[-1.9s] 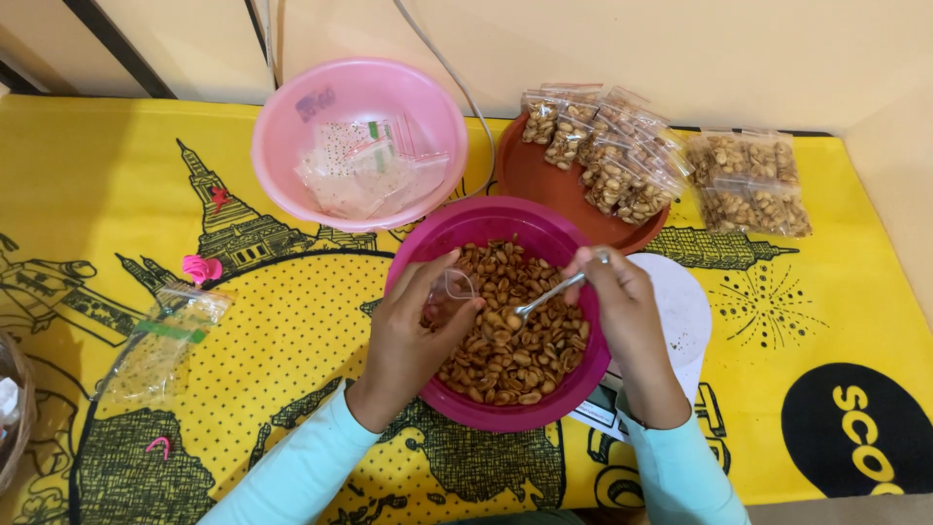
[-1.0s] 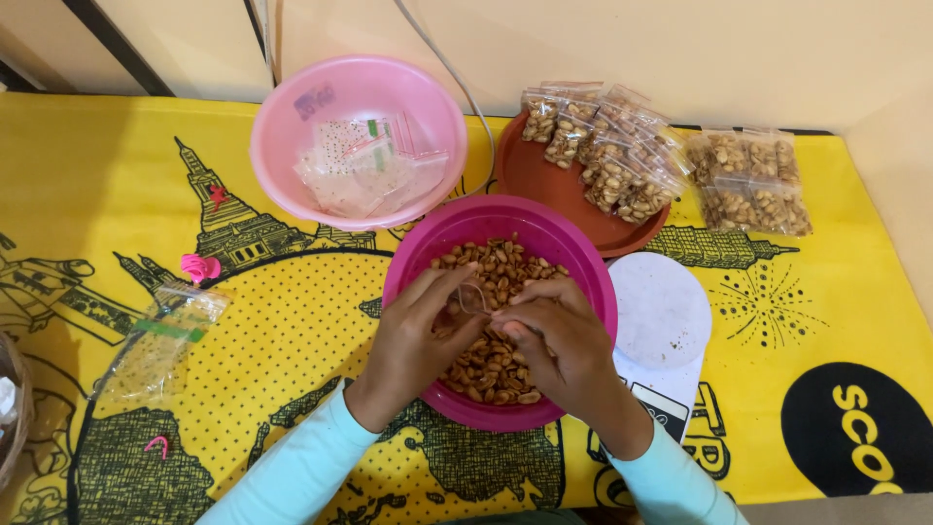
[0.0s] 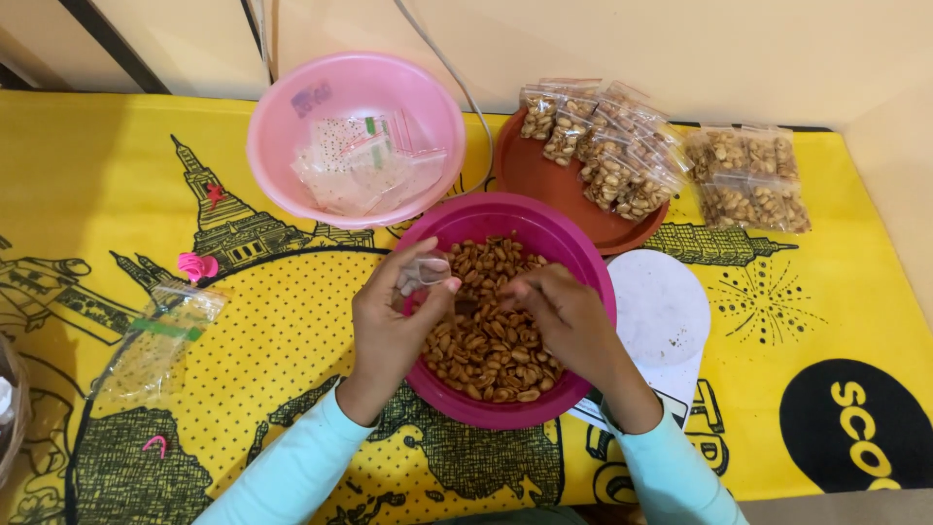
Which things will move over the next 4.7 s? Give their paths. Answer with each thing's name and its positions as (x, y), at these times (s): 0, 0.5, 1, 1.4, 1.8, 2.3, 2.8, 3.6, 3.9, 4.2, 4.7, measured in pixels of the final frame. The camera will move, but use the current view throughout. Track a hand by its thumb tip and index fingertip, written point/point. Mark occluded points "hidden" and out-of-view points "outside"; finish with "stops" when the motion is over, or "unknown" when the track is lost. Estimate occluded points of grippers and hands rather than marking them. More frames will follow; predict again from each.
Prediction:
metal spoon: (503, 299) (506, 319) (568, 277) (519, 304) (544, 295) (551, 296) (524, 325) (528, 313) (572, 261) (515, 284) (499, 321)
small clear zip bag: (424, 281) (430, 282) (450, 296) (460, 304) (477, 301) (480, 299) (478, 336) (470, 317) (455, 307) (440, 291) (451, 275)
left hand: (455, 284)/(436, 242) (461, 286)/(441, 242) (483, 306)/(469, 256) (489, 312)/(480, 262) (497, 332)/(492, 259) (487, 326)/(489, 277) (473, 317)/(500, 301) (456, 295)/(499, 286) (429, 274)/(485, 258) (419, 275)/(462, 233) (449, 283)/(458, 226)
right hand: (522, 282)/(507, 293) (537, 279)/(515, 301) (637, 248)/(610, 266) (553, 302)/(533, 303) (593, 301)/(562, 295) (610, 320)/(575, 303) (546, 333)/(524, 326) (591, 327)/(554, 313) (650, 262)/(612, 260) (542, 276)/(519, 276) (524, 298)/(501, 314)

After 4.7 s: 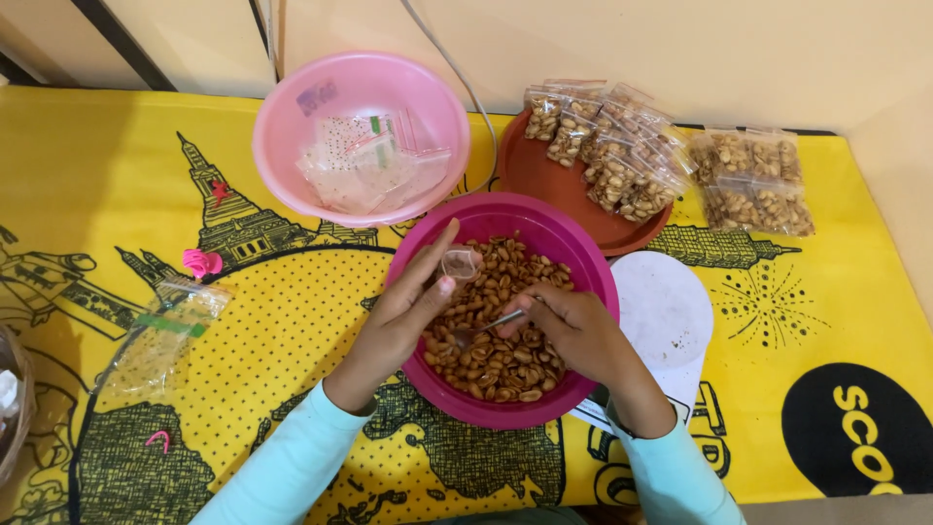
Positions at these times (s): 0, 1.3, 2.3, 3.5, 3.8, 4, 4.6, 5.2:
metal spoon: (501, 319) (535, 301) (534, 294) (530, 298) (565, 277) (572, 268) (533, 286) (529, 288)
small clear zip bag: (455, 273) (456, 276) (455, 300) (440, 280) (445, 287) (451, 300) stops
left hand: (452, 280)/(462, 223) (465, 290)/(473, 237) (479, 316)/(492, 252) (425, 263)/(449, 219) (431, 268)/(462, 227) (442, 275)/(481, 241) (461, 301)/(482, 249) (470, 318)/(478, 259)
right hand: (527, 296)/(504, 313) (578, 274)/(549, 285) (582, 311)/(566, 294) (570, 263)/(544, 281) (625, 250)/(598, 260) (651, 250)/(620, 257) (597, 277)/(561, 280) (604, 303)/(562, 295)

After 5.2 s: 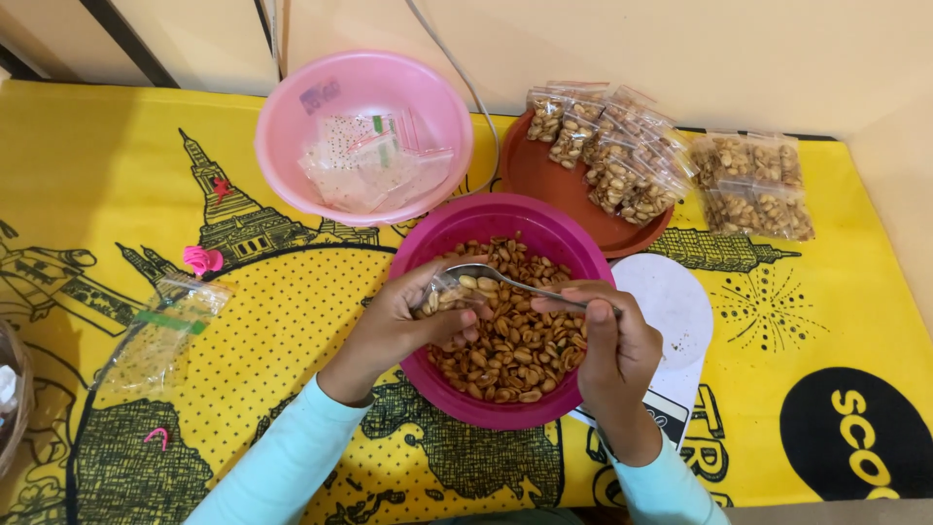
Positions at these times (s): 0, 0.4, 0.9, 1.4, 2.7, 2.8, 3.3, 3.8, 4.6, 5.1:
metal spoon: (531, 289) (543, 288) (543, 290) (548, 290) (529, 316) (540, 311) (527, 323) (534, 316) (547, 278) (548, 275)
small clear zip bag: (453, 295) (453, 294) (450, 297) (452, 298) (462, 311) (464, 311) (459, 314) (463, 313) (463, 303) (486, 317)
left hand: (470, 318)/(479, 260) (472, 308)/(484, 257) (477, 311)/(487, 263) (478, 320)/(489, 268) (489, 327)/(502, 278) (493, 327)/(505, 282) (484, 326)/(494, 301) (474, 318)/(493, 300) (476, 303)/(474, 295) (490, 324)/(487, 311)
right hand: (605, 305)/(563, 296) (632, 300)/(585, 293) (633, 311)/(588, 302) (637, 323)/(599, 304) (607, 345)/(568, 329) (619, 348)/(580, 326) (580, 355)/(563, 333) (607, 354)/(585, 329) (590, 259)/(599, 249) (504, 317)/(500, 308)

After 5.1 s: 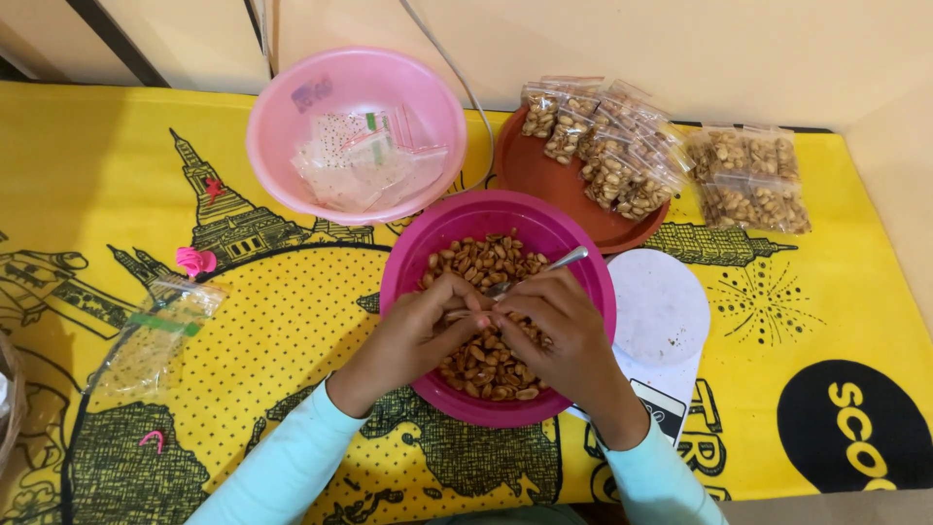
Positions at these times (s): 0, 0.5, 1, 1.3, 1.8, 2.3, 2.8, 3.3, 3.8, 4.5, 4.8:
small clear zip bag: (481, 314) (483, 315) (484, 317) (485, 313) (485, 315) (487, 315) (488, 313) (487, 313) (488, 312) (531, 268) (586, 136)
left hand: (485, 320)/(482, 307) (486, 317)/(484, 307) (485, 320)/(488, 308) (481, 312)/(488, 304) (480, 319)/(488, 310) (479, 318)/(492, 310) (480, 313)/(493, 304) (479, 314)/(492, 302) (469, 300)/(479, 296) (465, 284)/(473, 275) (468, 285)/(463, 297)
right hand: (499, 312)/(495, 304) (505, 311)/(502, 307) (499, 312)/(498, 311) (502, 311)/(500, 307) (497, 313)/(496, 313) (494, 314)/(494, 317) (495, 312)/(498, 312) (494, 311)/(496, 315) (507, 311)/(511, 313) (570, 250)/(572, 249) (610, 139)/(616, 144)

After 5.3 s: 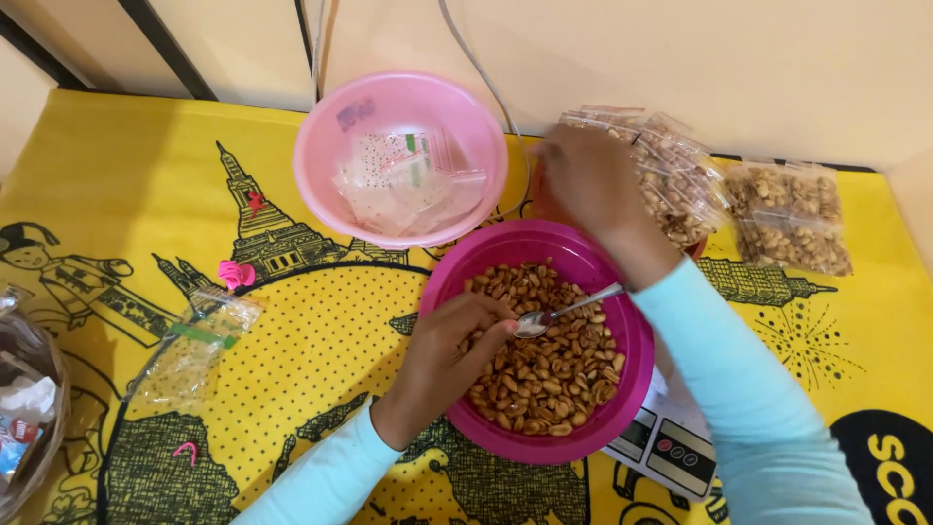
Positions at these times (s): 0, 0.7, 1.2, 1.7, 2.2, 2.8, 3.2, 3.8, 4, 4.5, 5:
small clear zip bag: hidden (417, 147) (518, 284) (537, 296) (503, 302) (532, 298) (537, 297) (532, 302) (529, 297) (518, 302) (520, 305)
left hand: (515, 320)/(504, 337) (505, 316)/(501, 330) (496, 310)/(480, 276) (505, 317)/(508, 300) (517, 337)/(514, 340) (523, 342)/(511, 337) (516, 331)/(514, 336) (507, 334)/(504, 347) (511, 335)/(506, 346) (492, 306)/(463, 255) (506, 314)/(480, 264)
right hand: (536, 155)/(544, 158) (427, 157)/(414, 152) (556, 276)/(544, 245) (528, 326)/(530, 313) (516, 351)/(524, 325) (524, 343)/(526, 324) (526, 337)/(524, 323) (538, 326)/(532, 315) (543, 321)/(541, 313) (557, 320)/(551, 311) (565, 312)/(559, 307)

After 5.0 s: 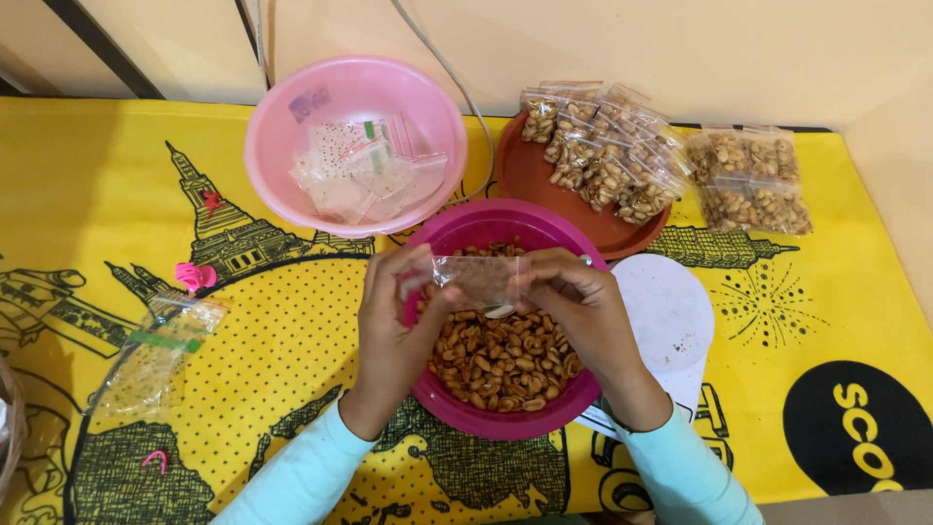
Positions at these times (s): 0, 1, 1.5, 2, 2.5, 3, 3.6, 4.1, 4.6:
metal spoon: (545, 283) (530, 290) (517, 284) (519, 303) (538, 286) (565, 264) (550, 319) (567, 296) (536, 300)
small clear zip bag: (475, 280) (450, 301) (448, 296) (447, 298) (456, 300) (454, 304) (453, 302) (452, 303) (460, 308)
left hand: (460, 289)/(432, 241) (482, 309)/(460, 264) (481, 306)/(457, 257) (485, 305)/(457, 251) (492, 315)/(464, 261) (488, 314)/(466, 267) (487, 310)/(462, 263) (487, 313)/(463, 263) (489, 318)/(471, 271)
right hand: (523, 284)/(515, 279) (542, 275)/(540, 285) (533, 292)/(521, 289) (526, 300)/(516, 297) (562, 295)/(550, 283) (593, 273)/(586, 272) (568, 309)/(555, 314) (585, 295)/(583, 253) (554, 300)/(566, 270)

